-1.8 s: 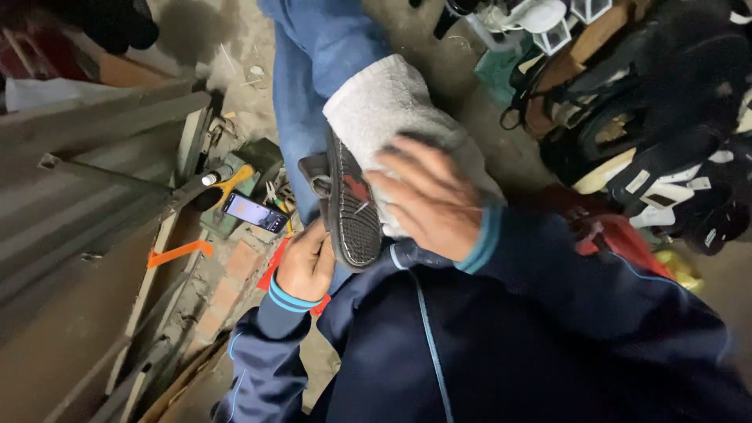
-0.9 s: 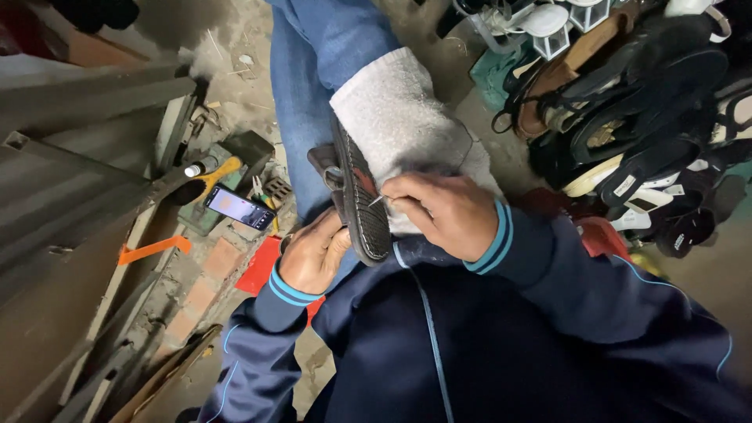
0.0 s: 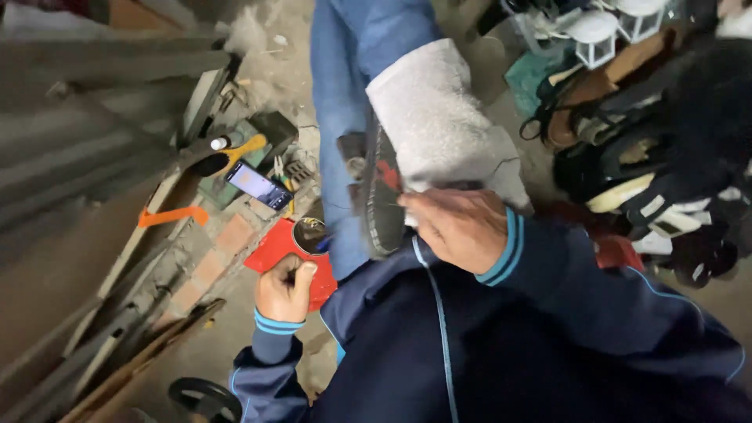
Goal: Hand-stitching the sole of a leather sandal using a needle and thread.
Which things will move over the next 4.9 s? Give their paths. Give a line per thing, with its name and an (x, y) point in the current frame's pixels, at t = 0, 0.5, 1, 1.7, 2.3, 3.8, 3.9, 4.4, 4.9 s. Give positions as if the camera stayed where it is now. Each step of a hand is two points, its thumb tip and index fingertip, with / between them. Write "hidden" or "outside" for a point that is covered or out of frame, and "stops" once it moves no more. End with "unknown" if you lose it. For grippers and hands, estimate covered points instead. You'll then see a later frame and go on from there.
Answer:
dark brown leather sandal: (381, 188) (345, 163) (345, 163) (345, 163) (367, 154) (421, 135) (424, 134) (422, 130) (421, 128)
stitching awl: (294, 273) (313, 237) (313, 235) (339, 230) (359, 250) (426, 163) (429, 164) (413, 174) (405, 178)
thin dark thread: (388, 204) (461, 140) (436, 149) (422, 148) (446, 146) hidden hidden hidden hidden
left hand: (310, 263)/(305, 284) (334, 226)/(326, 248) (329, 216)/(321, 250) (364, 220)/(367, 209) (372, 217)/(364, 256) (419, 158)/(438, 139) (424, 159)/(439, 141) (420, 168)/(424, 160) (418, 172)/(428, 165)
right hand: (417, 208)/(401, 195) (386, 231)/(376, 195) (335, 222)/(345, 201) (354, 226)/(352, 220) (389, 221)/(364, 166) (505, 196)/(507, 199) (495, 198)/(485, 208) (466, 204)/(453, 170) (458, 196)/(460, 160)

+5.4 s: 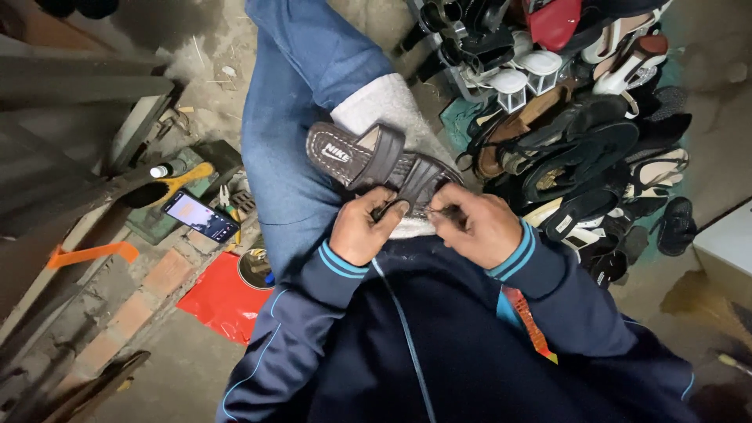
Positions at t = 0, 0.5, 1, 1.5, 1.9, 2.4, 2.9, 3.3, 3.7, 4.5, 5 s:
dark brown leather sandal: (385, 167) (389, 168) (406, 165) (403, 167) (366, 191) (363, 185) (363, 188) (373, 198) (385, 203) (391, 188) (386, 193)
stitching awl: (381, 211) (365, 223) (372, 241) (166, 318) (329, 228) (350, 249) (364, 250) (377, 251) (381, 246) (328, 265) (367, 260)
thin dark thread: (417, 211) (413, 217) (419, 216) (462, 159) (454, 173) (441, 196) (422, 220) hidden hidden hidden hidden
left hand: (400, 208)/(398, 204) (388, 207)/(391, 207) (381, 244)/(388, 242) (147, 306)/(153, 308) (351, 224)/(344, 208) (358, 237)/(370, 218) (370, 240)/(379, 218) (383, 240)/(394, 216) (386, 238)/(395, 216) (342, 275)/(343, 231) (371, 262)/(386, 239)
right hand: (438, 219)/(436, 210) (464, 219)/(439, 208) (457, 228)/(473, 193) (428, 202)/(435, 165) (375, 250)/(405, 217) (606, 173)/(546, 222) (421, 244)/(413, 180) (407, 241)/(454, 243) (408, 239)/(434, 241) (439, 216)/(441, 250) (430, 213)/(434, 254)

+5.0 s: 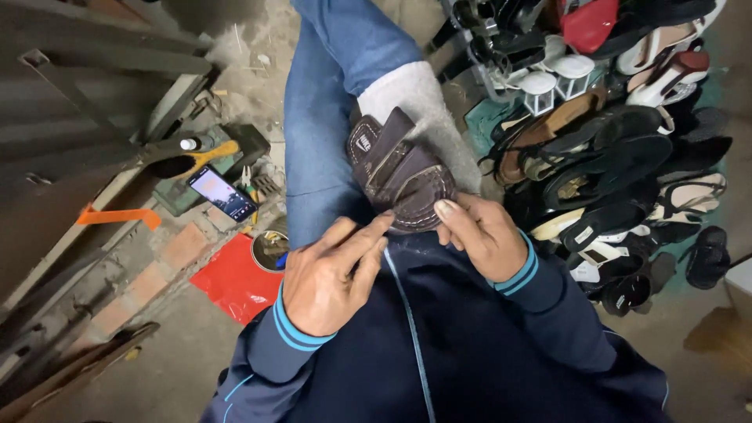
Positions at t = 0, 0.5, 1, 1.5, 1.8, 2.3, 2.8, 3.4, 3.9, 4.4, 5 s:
dark brown leather sandal: (401, 174) (405, 165) (414, 164) (411, 163) (411, 161) (408, 166) (392, 171) (388, 182) (388, 183) (386, 186) (379, 181)
stitching awl: (376, 237) (381, 203) (403, 192) (414, 188) (413, 189) (402, 212) hidden hidden hidden hidden hidden
left hand: (380, 239)/(396, 219) (377, 210)/(392, 193) (397, 205)/(406, 192) (404, 206)/(416, 192) (405, 205)/(418, 192) (398, 223)/(421, 198) (389, 223)/(401, 209) (377, 233)/(391, 232) (379, 233)/(399, 201) (382, 228)/(399, 206) (382, 213)/(390, 198)
right hand: (443, 200)/(443, 243) (453, 192)/(453, 234) (472, 183)/(473, 231) (470, 186)/(467, 227) (467, 187)/(470, 228) (433, 199)/(449, 226) (410, 204)/(432, 210) (415, 220)/(427, 210) (415, 222)/(421, 205) (412, 220)/(417, 207) (396, 207)/(399, 187)

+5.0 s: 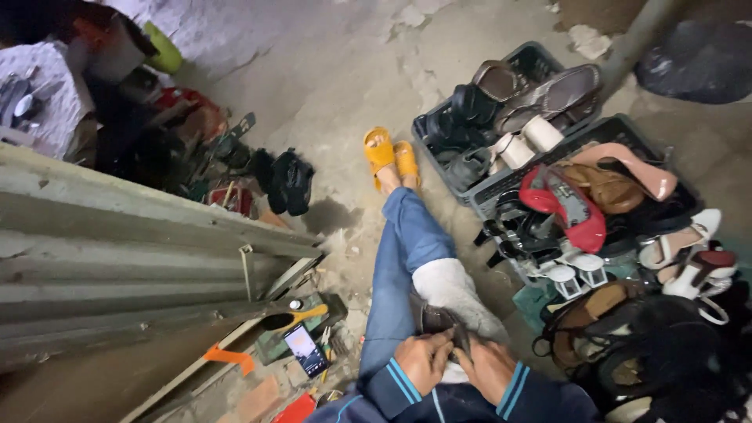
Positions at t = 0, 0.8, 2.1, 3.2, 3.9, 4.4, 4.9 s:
dark brown leather sandal: (444, 325) (436, 326) (440, 332) (427, 312) (416, 312) (453, 307) (462, 308)
stitching awl: hidden hidden hidden (372, 369) (375, 356) (423, 331) (433, 335)
left hand: (445, 348)/(452, 337) (432, 343)/(433, 341) (440, 350)/(439, 350) (393, 365)/(371, 379) (392, 348)/(389, 363) (435, 324)/(437, 314) (446, 339)/(454, 343)
right hand: (457, 352)/(460, 336) (482, 325)/(481, 302) (466, 347)/(458, 336) (455, 345)/(439, 348) (426, 370)/(411, 326) (465, 346)/(466, 298) (472, 327)/(470, 297)

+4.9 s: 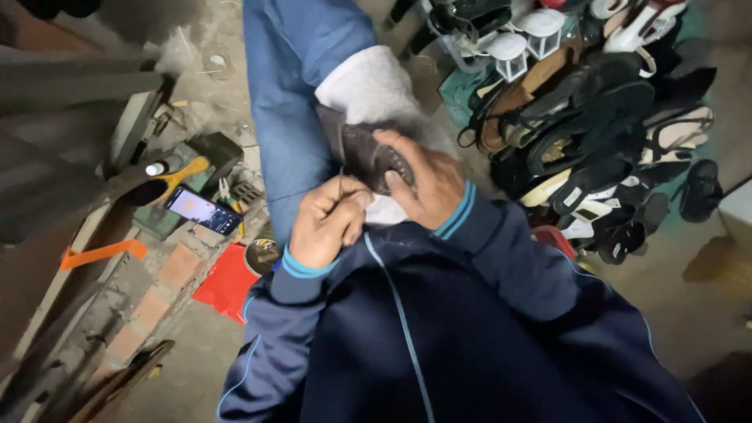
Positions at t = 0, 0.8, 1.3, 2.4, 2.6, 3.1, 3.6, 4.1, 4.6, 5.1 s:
dark brown leather sandal: (371, 153) (358, 159) (355, 158) (347, 163) (343, 168) (347, 156) (348, 157) (348, 156) (349, 156) (365, 145)
stitching awl: (341, 197) (328, 185) (358, 190) (174, 289) (261, 229) (351, 219) hidden hidden hidden (347, 186)
thin dark thread: hidden hidden hidden hidden hidden (420, 175) (408, 134) hidden hidden hidden
left hand: (359, 198)/(370, 200) (341, 177)/(332, 167) (366, 185)/(358, 178) (176, 275)/(172, 276) (274, 207)/(265, 196) (356, 209)/(366, 186) (370, 210)/(377, 176) (372, 208)/(379, 178) (374, 210)/(385, 180) (353, 202)/(349, 164)
right hand: (389, 173)/(379, 133) (377, 172)/(360, 136) (372, 174)/(357, 137) (360, 186)/(392, 187) (355, 190)/(386, 190) (439, 165)/(459, 172) (463, 137)/(472, 132) (423, 156)/(414, 171) (387, 194)/(413, 190) (418, 162)/(428, 177)

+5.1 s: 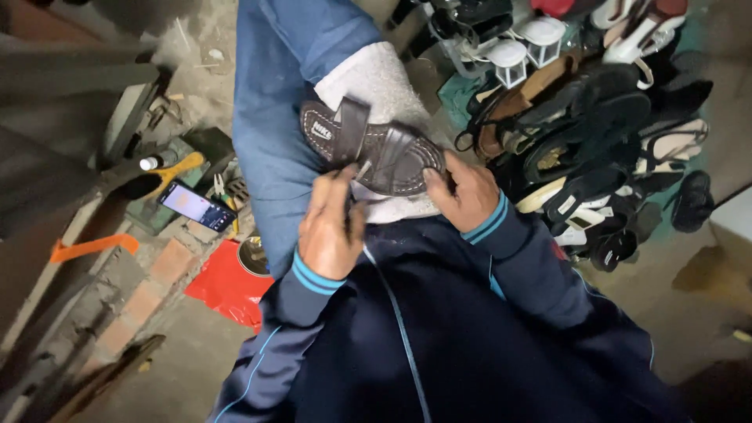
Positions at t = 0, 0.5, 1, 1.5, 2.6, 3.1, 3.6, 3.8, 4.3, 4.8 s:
dark brown leather sandal: (374, 148) (372, 149) (373, 148) (373, 149) (373, 165) (378, 183) (378, 183) (379, 184) (373, 180) (371, 187)
stitching awl: (354, 190) (377, 202) (378, 203) (379, 202) hidden hidden hidden hidden hidden hidden
left hand: (360, 206)/(357, 168) (390, 203)/(396, 175) (388, 204)/(398, 178) (386, 204)/(399, 177) (367, 218)/(380, 194) (367, 234)/(383, 204) (360, 235)/(376, 207) (360, 234)/(380, 208) (359, 233)/(375, 207) (346, 251)/(371, 220)
right hand: (427, 167)/(436, 182) (425, 173)/(423, 157) (422, 170)/(429, 181) (420, 168)/(434, 190) (391, 200)/(419, 195) (409, 211)/(424, 204) (409, 212)/(423, 204) (406, 211)/(419, 200) (401, 205)/(413, 192) (399, 213)/(409, 201)

